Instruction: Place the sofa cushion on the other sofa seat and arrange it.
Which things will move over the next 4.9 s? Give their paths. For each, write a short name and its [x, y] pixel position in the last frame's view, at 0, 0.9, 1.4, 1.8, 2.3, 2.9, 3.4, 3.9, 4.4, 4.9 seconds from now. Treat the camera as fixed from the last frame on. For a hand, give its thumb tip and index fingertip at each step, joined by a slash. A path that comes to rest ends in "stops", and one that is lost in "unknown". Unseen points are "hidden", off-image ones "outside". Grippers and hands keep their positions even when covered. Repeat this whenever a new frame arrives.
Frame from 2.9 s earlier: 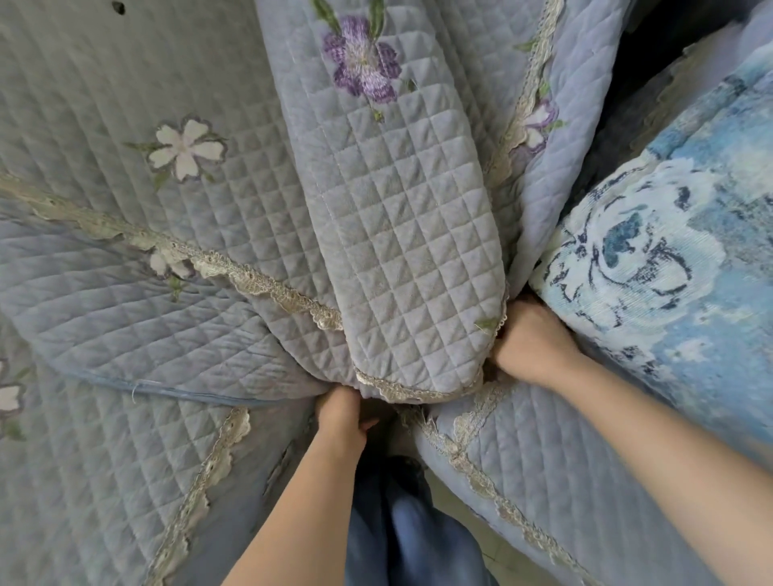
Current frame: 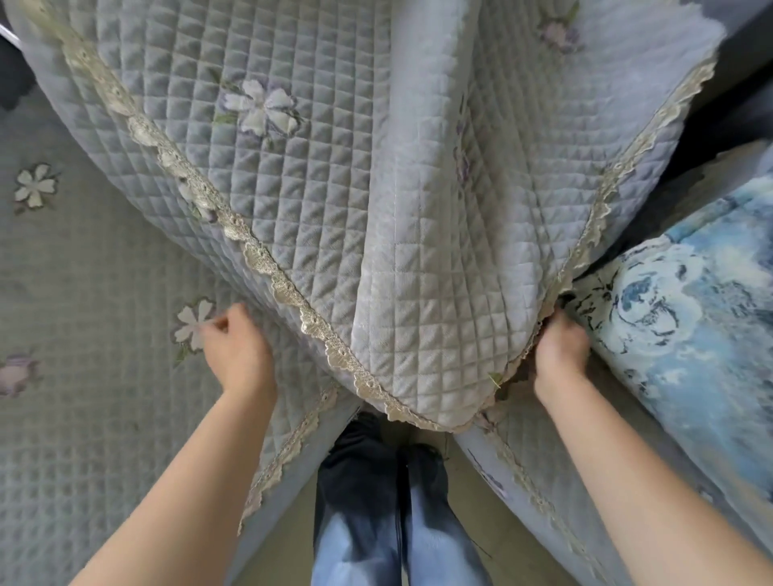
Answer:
grey seat cushion with quilted floral cover: [386, 181] [362, 116] [311, 38] outside outside outside [191, 14] [190, 71] [200, 77] [185, 52]
left hand: [245, 305]/[250, 312] [145, 66]/[92, 106] [55, 27]/[85, 54] outside/[87, 11] outside/[122, 0] outside [69, 63]/[90, 66] [85, 174]/[105, 163] [87, 138]/[109, 142] [89, 118]/[116, 125]
right hand: [559, 306]/[533, 309] [398, 111]/[447, 125] outside outside outside outside outside [45, 84]/[52, 51] [47, 44]/[66, 39] outside

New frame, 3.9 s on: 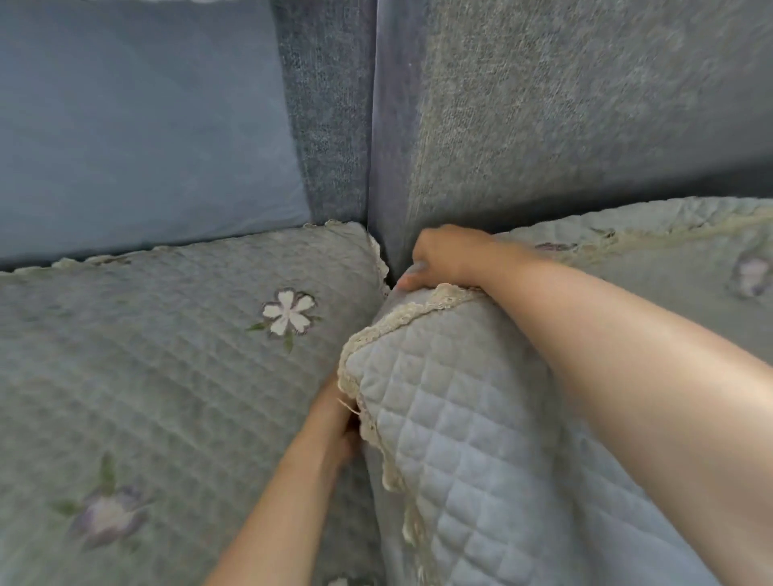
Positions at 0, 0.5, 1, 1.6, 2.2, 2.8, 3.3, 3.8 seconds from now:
grey seat cushion with quilted floral cover: [568, 423] [552, 403] [572, 398] [605, 443] [620, 448] [617, 452] [658, 513] [736, 550]
left hand: [359, 375]/[383, 377] [379, 331]/[385, 330] [393, 312]/[408, 328] [333, 349]/[338, 355] [473, 295]/[457, 294] [471, 274]/[457, 273] [658, 459]/[620, 381] outside
right hand: [395, 284]/[432, 277] [418, 246]/[435, 252] [477, 201]/[521, 244] [473, 284]/[478, 295] [551, 288]/[563, 279] [578, 295]/[585, 300] [770, 565]/[772, 526] outside

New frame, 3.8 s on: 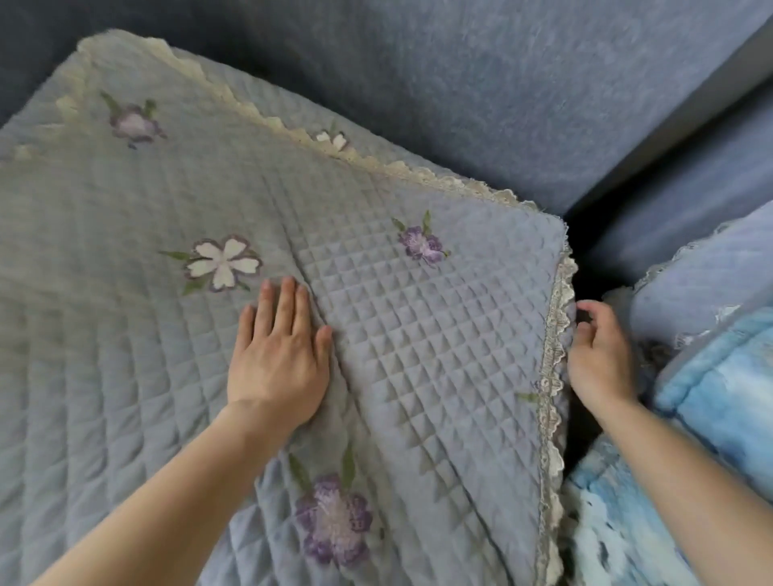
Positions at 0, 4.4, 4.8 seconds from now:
grey seat cushion with quilted floral cover: [290, 338] [389, 301] [305, 272]
left hand: [327, 321]/[297, 274] [444, 199]/[440, 176] [254, 201]/[225, 164]
right hand: [588, 328]/[586, 306] [555, 260]/[545, 264] [343, 211]/[368, 186]

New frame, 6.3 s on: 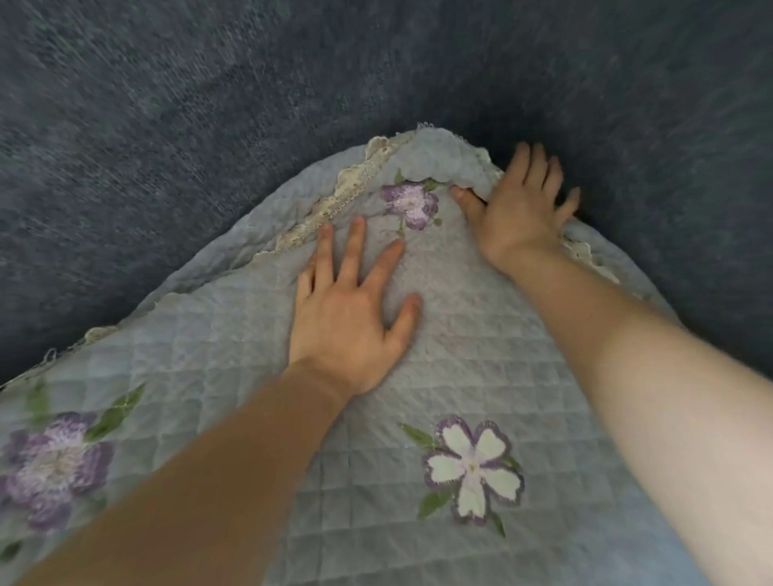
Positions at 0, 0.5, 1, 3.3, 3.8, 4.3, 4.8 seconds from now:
grey seat cushion with quilted floral cover: [405, 435] [368, 543] [363, 542] hidden hidden hidden hidden
left hand: [415, 291]/[397, 235] [259, 309]/[202, 275] [213, 301]/[164, 304] unknown
right hand: [457, 185]/[521, 147] [489, 436]/[527, 365] [489, 428]/[522, 361] unknown

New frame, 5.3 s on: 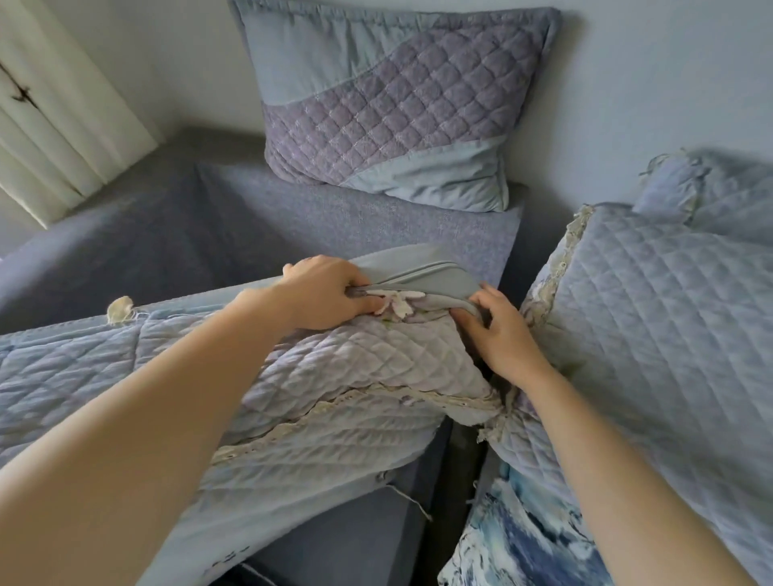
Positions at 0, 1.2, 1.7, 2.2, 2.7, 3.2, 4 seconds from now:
grey seat cushion with quilted floral cover: [254, 417] [326, 415] [328, 406] [335, 432] [341, 419] [336, 366] [352, 327]
left hand: [388, 294]/[353, 300] [441, 327]/[408, 314] [490, 284]/[470, 280] [486, 309]/[485, 300] [445, 284]/[455, 284] [421, 267]/[396, 268] [396, 235]/[375, 243]
right hand: [451, 311]/[464, 325] [512, 341]/[519, 343] [467, 340]/[475, 348] [515, 358]/[512, 369] [473, 304]/[468, 307] [429, 260]/[429, 267] [401, 196]/[408, 227]

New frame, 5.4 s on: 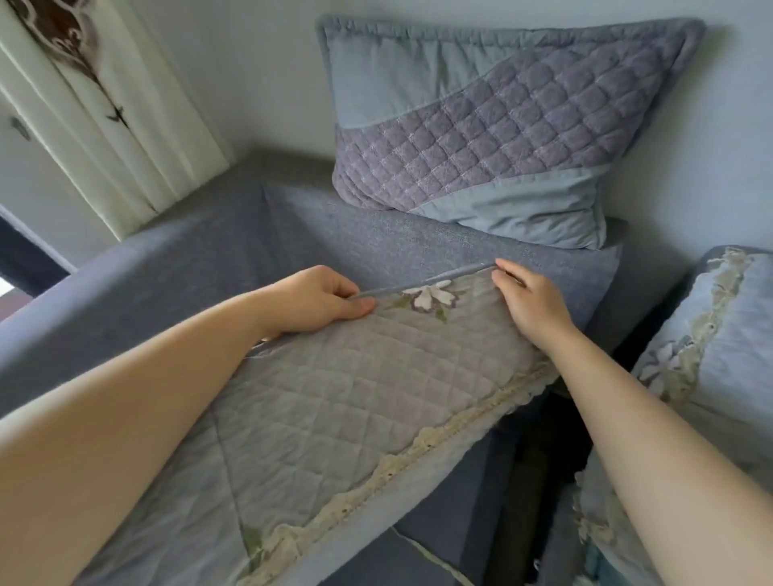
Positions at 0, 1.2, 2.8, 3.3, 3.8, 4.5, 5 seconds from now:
grey seat cushion with quilted floral cover: [314, 435] [141, 434] [150, 490] [221, 509] [249, 543] [344, 576] [337, 549]
left hand: [376, 300]/[347, 323] outside outside outside outside outside outside
right hand: [492, 271]/[490, 262] [230, 303]/[228, 229] [76, 511]/[83, 451] outside outside outside outside

